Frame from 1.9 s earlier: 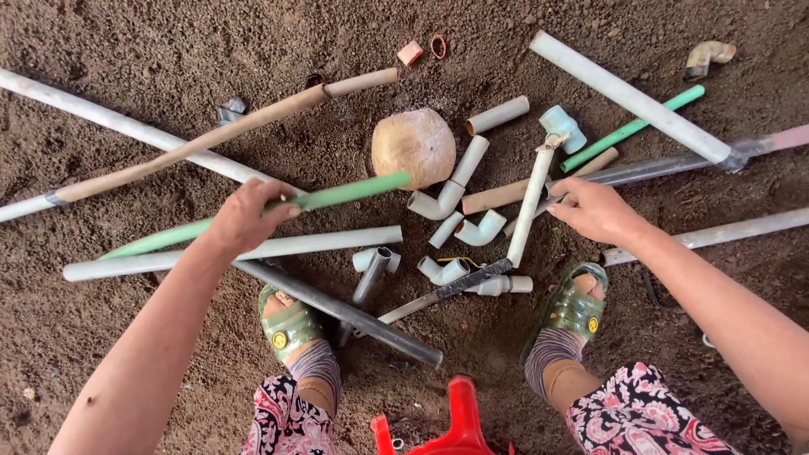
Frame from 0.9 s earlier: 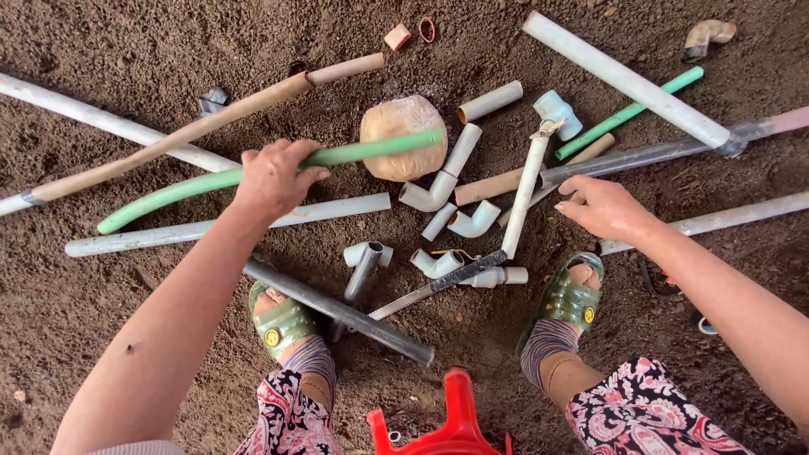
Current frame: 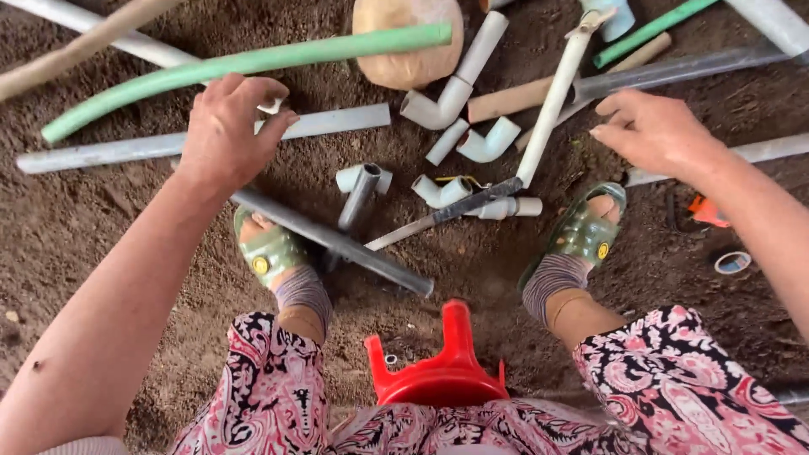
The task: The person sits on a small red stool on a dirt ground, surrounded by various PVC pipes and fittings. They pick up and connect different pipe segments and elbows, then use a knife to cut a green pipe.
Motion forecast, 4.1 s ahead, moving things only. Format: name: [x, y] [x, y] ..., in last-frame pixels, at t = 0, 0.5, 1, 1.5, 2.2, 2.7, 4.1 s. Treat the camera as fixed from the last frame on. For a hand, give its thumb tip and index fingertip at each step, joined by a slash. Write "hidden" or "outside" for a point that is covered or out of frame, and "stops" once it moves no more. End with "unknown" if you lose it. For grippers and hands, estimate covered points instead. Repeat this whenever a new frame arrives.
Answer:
long curved green pipe: [240, 63] [240, 63] [240, 63] [240, 63] [222, 55] [203, 47] [225, 71]
thin knife with black handle: [441, 215] [441, 215] [446, 224] [539, 189] [517, 119] [473, 145] [440, 77]
left hand: [292, 119]/[285, 95] [327, 240]/[322, 213] [317, 152]/[307, 136] [339, 99]/[335, 89] [431, 37]/[428, 7] [409, 31]/[400, 13] [410, 24]/[403, 11]
right hand: [594, 134]/[597, 114] [573, 145]/[575, 132] [483, 208]/[489, 205] [633, 189]/[593, 174] [517, 171]/[525, 125] [487, 202]/[486, 173] [452, 148]/[458, 116]

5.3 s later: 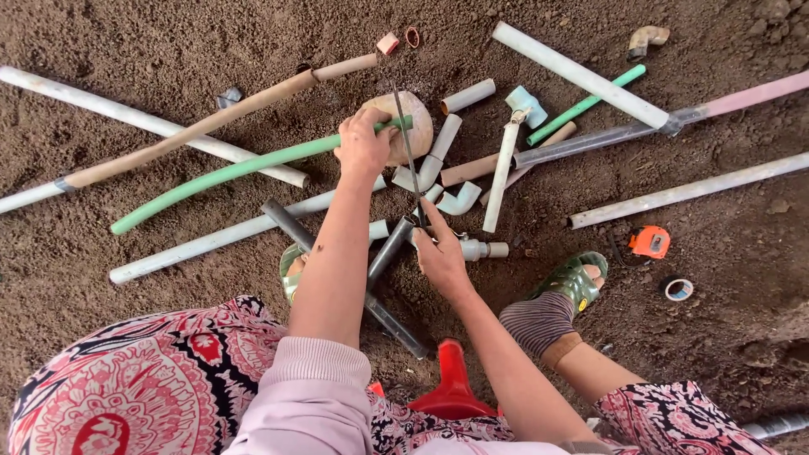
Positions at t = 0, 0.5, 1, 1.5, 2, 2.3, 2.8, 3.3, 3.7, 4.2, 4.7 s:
thin knife with black handle: [412, 171] [408, 147] [418, 179] [403, 127] [407, 130] [421, 178] [400, 113] [422, 178] [404, 129] [411, 146] [414, 165]
right hand: [421, 228]/[427, 198] [423, 188]/[423, 171] [430, 229]/[433, 208] [413, 171]/[417, 151] [416, 182]/[422, 161] [434, 232]/[438, 209] [410, 164]/[415, 142] [430, 233]/[436, 209] [416, 176]/[419, 154] [416, 196]/[422, 173] [429, 216]/[429, 200]

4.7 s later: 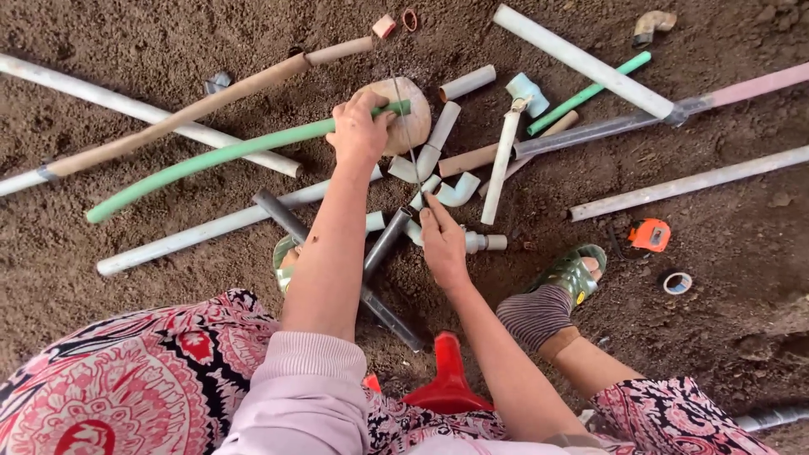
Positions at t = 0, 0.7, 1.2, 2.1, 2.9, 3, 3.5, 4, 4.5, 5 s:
long curved green pipe: [244, 148] [244, 149] [241, 149] [234, 150] [230, 149] stops
thin knife with black handle: [412, 158] [421, 179] [399, 104] [398, 116] [412, 154] [403, 129] [411, 153] [402, 135] [411, 153] [402, 133]
right hand: [427, 211]/[427, 194] [434, 228]/[436, 208] [408, 142]/[413, 127] [410, 156]/[415, 140] [425, 202]/[428, 186] [416, 173]/[421, 156] [420, 201]/[423, 183] [415, 181]/[419, 164] [423, 198]/[426, 181] [416, 177]/[421, 162]

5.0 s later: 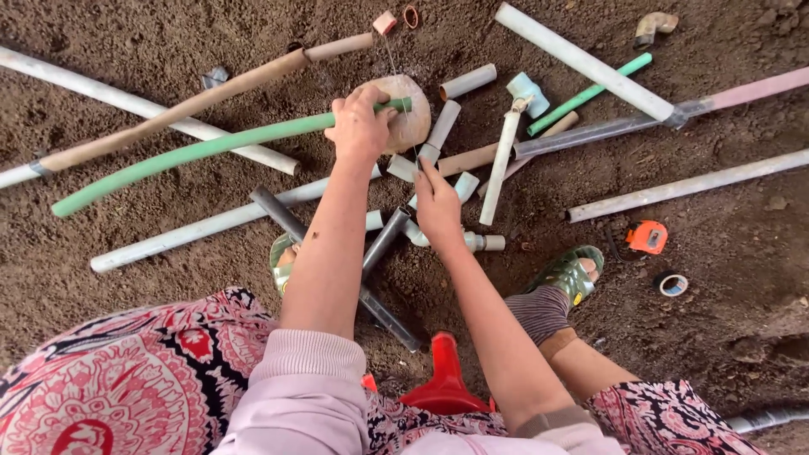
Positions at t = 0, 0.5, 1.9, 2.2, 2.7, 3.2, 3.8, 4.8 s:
long curved green pipe: [227, 143] [226, 145] [227, 145] [235, 134] [253, 147] [262, 147] [275, 137] [280, 125]
thin knife with black handle: [408, 128] [416, 143] [418, 163] [420, 153] [428, 162] [434, 164] [442, 156] [441, 132]
left hand: [392, 109]/[387, 102] [390, 108]/[386, 102] [391, 104]/[388, 98] [391, 95]/[388, 90] [396, 114]/[391, 104] [356, 124]/[357, 119] [393, 88]/[381, 93] [402, 90]/[395, 84]
right hand: [421, 172]/[426, 157] [424, 187]/[427, 168] [429, 213]/[432, 194] [432, 196]/[434, 176] [441, 210]/[443, 191] [449, 210]/[451, 192] [454, 206]/[457, 190] [447, 181]/[449, 162]

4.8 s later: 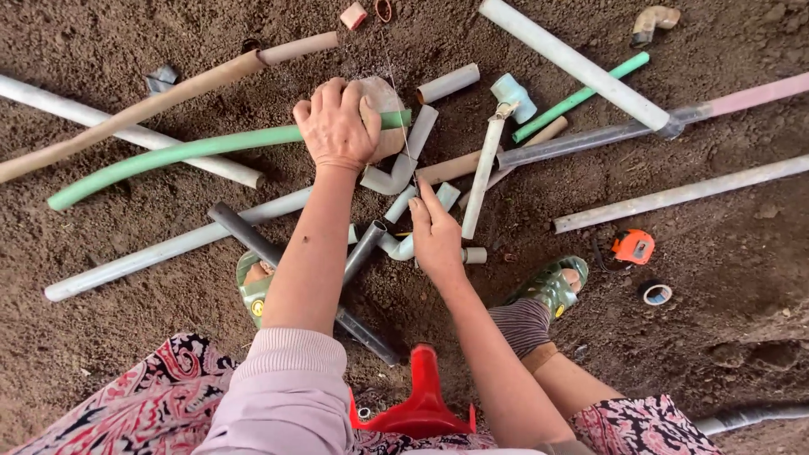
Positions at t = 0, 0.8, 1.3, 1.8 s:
long curved green pipe: [225, 143] [191, 173] stops
thin knife with black handle: [408, 148] [368, 147] [374, 158] [359, 121]
left hand: [364, 100]/[357, 91] [329, 84]/[329, 79] stops
right hand: [414, 203]/[419, 179] [384, 197]/[389, 175] [388, 208]/[394, 186] [374, 167]/[377, 147]

